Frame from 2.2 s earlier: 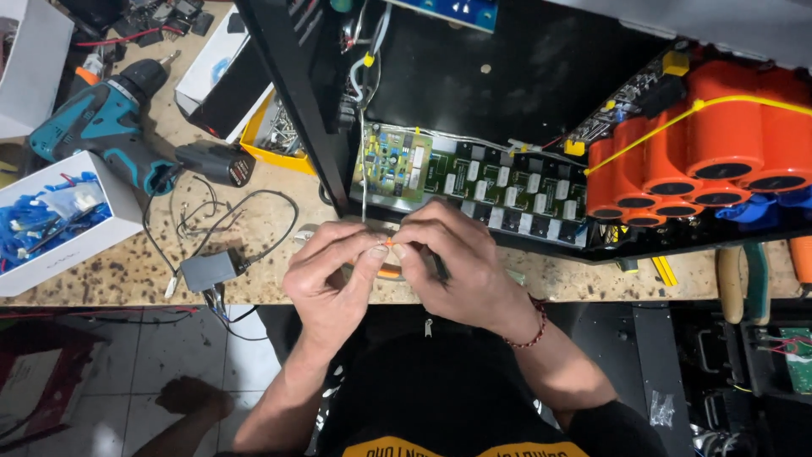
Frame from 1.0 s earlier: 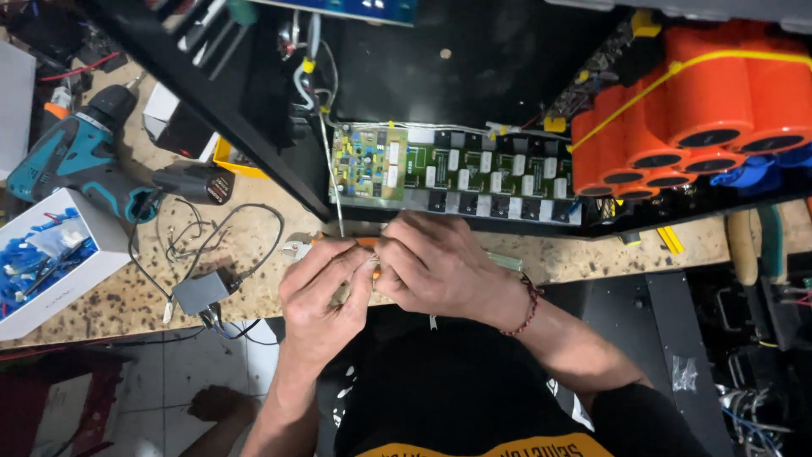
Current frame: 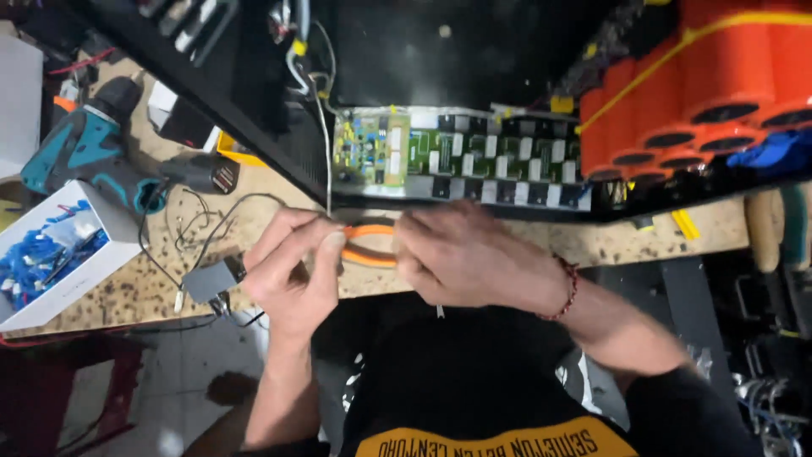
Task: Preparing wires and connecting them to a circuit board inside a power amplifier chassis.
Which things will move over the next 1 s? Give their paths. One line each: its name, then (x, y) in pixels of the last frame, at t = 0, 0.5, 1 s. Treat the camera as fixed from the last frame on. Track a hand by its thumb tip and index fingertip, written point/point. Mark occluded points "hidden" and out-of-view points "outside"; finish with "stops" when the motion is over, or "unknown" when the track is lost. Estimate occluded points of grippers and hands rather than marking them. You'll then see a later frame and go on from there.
left hand: (342, 224)/(346, 231) (355, 236)/(355, 236) (337, 235)/(339, 241)
right hand: (405, 260)/(401, 238) (390, 245)/(368, 241) (450, 248)/(443, 249)

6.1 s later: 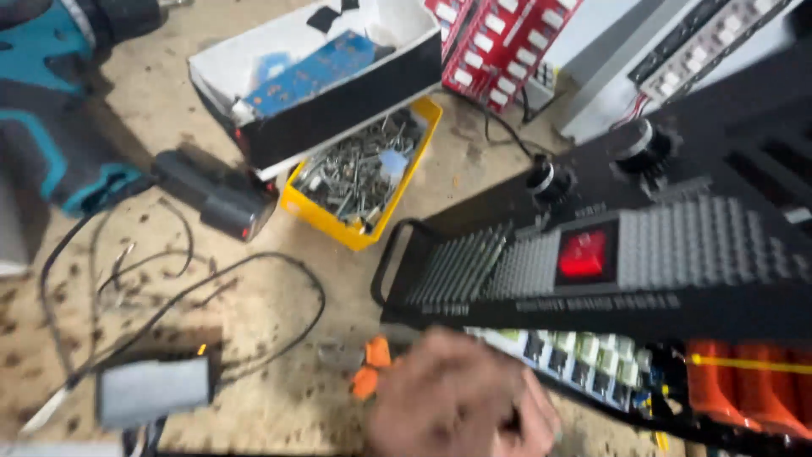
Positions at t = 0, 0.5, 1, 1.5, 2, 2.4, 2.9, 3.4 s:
thin white wire: hidden hidden (585, 411) (599, 412) outside outside outside (596, 434)
left hand: (503, 368)/(508, 402) (533, 419)/(553, 414) (520, 449)/(541, 446) outside outside outside outside outside

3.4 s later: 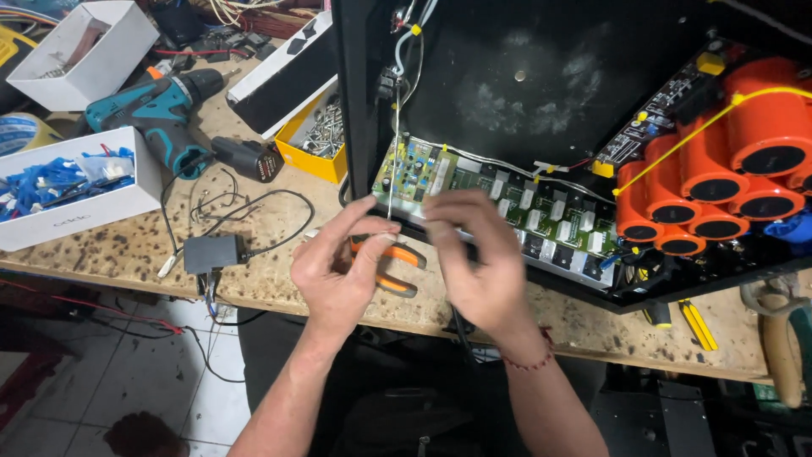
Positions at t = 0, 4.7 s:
right hand: (436, 223)/(421, 222) (580, 452)/(524, 407)

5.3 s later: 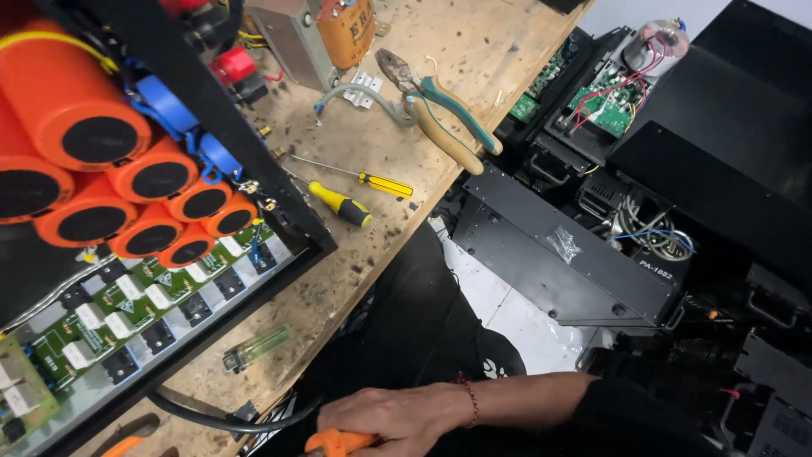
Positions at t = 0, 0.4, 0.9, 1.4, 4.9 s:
orange-handled soldering iron: (337, 443) (336, 450) outside (303, 422) hidden
screwdriver with yellow and black handle: (332, 199) (332, 199) (332, 199) (332, 199) (354, 230)
right hand: outside/(320, 451) outside/(312, 456) outside outside unknown

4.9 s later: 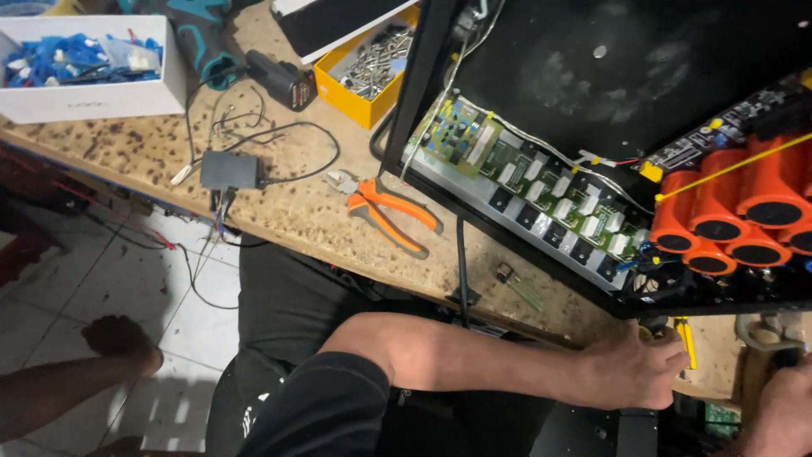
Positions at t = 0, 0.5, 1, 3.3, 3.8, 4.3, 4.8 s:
thin white wire: (421, 137) (421, 137) (421, 137) (421, 137) (421, 137) (426, 135) (435, 147)
screwdriver with yellow and black handle: (655, 328) (652, 329) (621, 323) (321, 118) (316, 129) stops
left hand: (662, 367)/(652, 382) (666, 398)/(661, 395) (583, 400)/(600, 377) (313, 143)/(307, 128) (381, 158)/(389, 163) (414, 184)/(419, 167) (433, 195)/(437, 172)

